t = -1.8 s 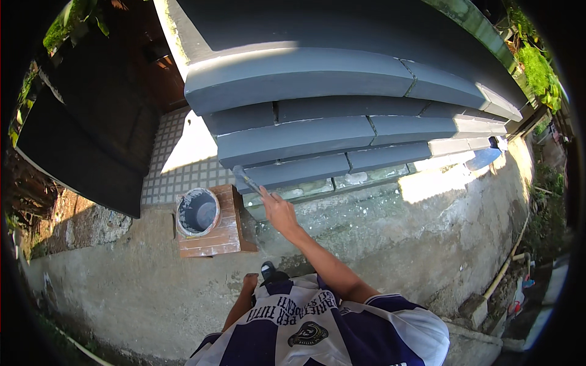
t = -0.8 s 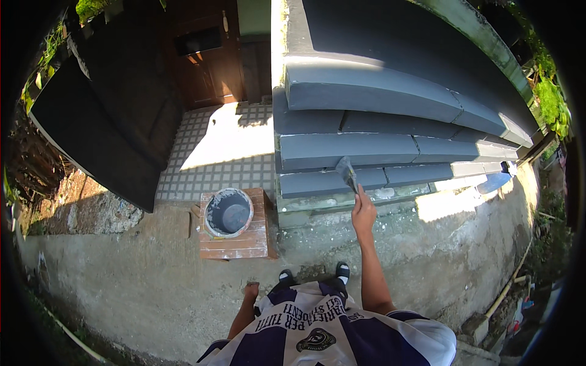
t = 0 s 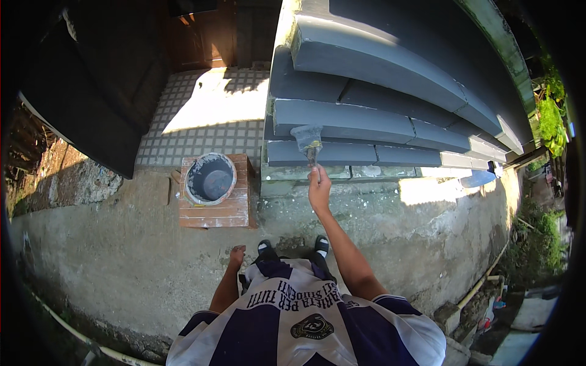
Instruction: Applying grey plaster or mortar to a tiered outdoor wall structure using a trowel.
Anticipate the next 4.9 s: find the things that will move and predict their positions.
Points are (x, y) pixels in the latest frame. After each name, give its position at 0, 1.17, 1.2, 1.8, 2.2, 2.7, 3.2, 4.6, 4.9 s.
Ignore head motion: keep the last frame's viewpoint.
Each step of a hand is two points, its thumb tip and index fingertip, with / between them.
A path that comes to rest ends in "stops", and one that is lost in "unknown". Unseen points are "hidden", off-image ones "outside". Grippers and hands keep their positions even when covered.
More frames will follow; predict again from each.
wide paintbrush coated in grey: (310, 146) (335, 142) (336, 143) (342, 180) (363, 154) (365, 142) (382, 125) (338, 150) (436, 174)
left hand: (245, 246)/(245, 245) (244, 222)/(246, 218) (245, 220)/(246, 217) (251, 224)/(252, 220) (265, 231)/(263, 227) (272, 241)/(267, 236) (258, 248)/(258, 243) (289, 224)/(291, 219) (261, 234)/(261, 230)
right hand: (314, 168)/(309, 168) (338, 155)/(329, 161) (337, 154)/(329, 162) (341, 187)/(333, 197) (364, 164)/(356, 175) (370, 161)/(372, 146) (396, 131)/(393, 125) (349, 165)/(345, 162) (426, 177)/(429, 177)

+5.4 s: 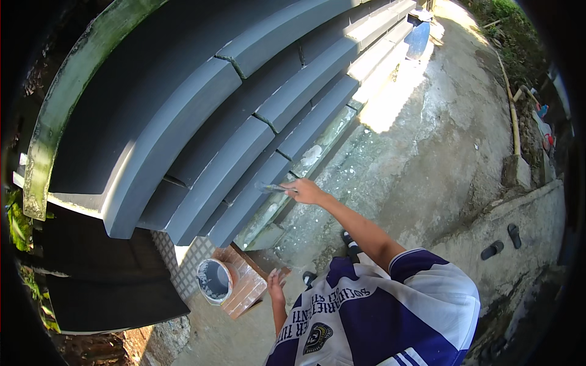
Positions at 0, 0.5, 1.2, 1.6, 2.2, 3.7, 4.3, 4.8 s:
wide paintbrush coated in grey: (273, 188) (326, 93) (314, 112) (291, 133) (254, 137) (201, 160) (169, 159) (201, 145)
left hand: (275, 274)/(276, 269) (286, 299)/(284, 297) (296, 286)/(294, 283) (281, 283)/(279, 279) (272, 289)/(272, 285) (266, 287)/(268, 282) (269, 292)/(270, 288) (273, 289)/(274, 285)
right hand: (287, 194)/(281, 186) (327, 108)/(331, 101) (321, 124)/(322, 117) (301, 145)/(301, 136) (267, 154)/(266, 140) (215, 177)/(213, 181) (177, 191)/(186, 172) (223, 154)/(227, 146)

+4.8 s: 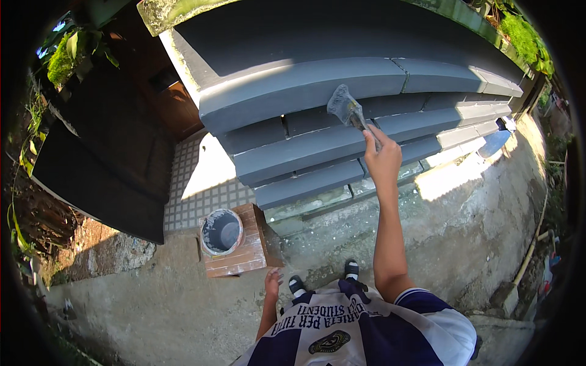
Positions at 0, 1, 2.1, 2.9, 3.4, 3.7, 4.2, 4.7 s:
wide paintbrush coated in grey: (352, 112) (420, 99) (468, 92) (446, 101) (448, 105) (338, 102) (396, 106) (252, 136)
left hand: (276, 271)/(277, 268) (270, 284)/(271, 281) (291, 269)/(287, 266) (299, 277)/(296, 275) (291, 266)/(291, 263) (276, 277)/(277, 274) (273, 274)/(274, 272) (265, 282)/(266, 280)
right hand: (368, 132)/(369, 128) (433, 114)/(431, 115) (466, 101)/(468, 108) (443, 118)/(443, 122) (445, 117)/(445, 123) (328, 133)/(341, 126) (388, 120)/(392, 129) (278, 162)/(282, 154)

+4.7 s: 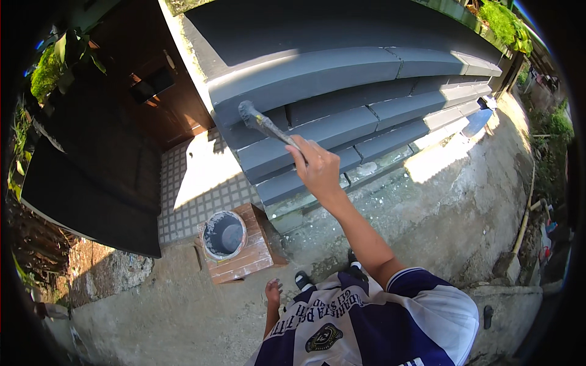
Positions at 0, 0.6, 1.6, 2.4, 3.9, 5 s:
wide paintbrush coated in grey: (264, 124) (367, 133) (271, 144) (291, 125) (292, 108) (248, 131)
right hand: (292, 147)/(296, 140) (337, 140)/(344, 136) (284, 158)/(286, 154) (299, 147)/(300, 146) (289, 126)/(292, 137) (255, 145)/(263, 156)

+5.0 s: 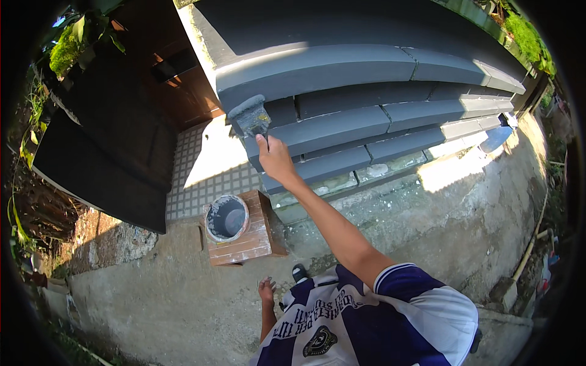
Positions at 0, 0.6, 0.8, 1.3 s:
wide paintbrush coated in grey: (254, 120) (308, 128) (320, 122) (369, 100)
left hand: (266, 279)/(267, 277) (265, 272)/(267, 268) (263, 270)/(263, 266) (269, 273)/(269, 269)
right hand: (259, 134)/(267, 146) (316, 132)/(322, 152) (320, 136)/(321, 152) (355, 121)/(374, 112)

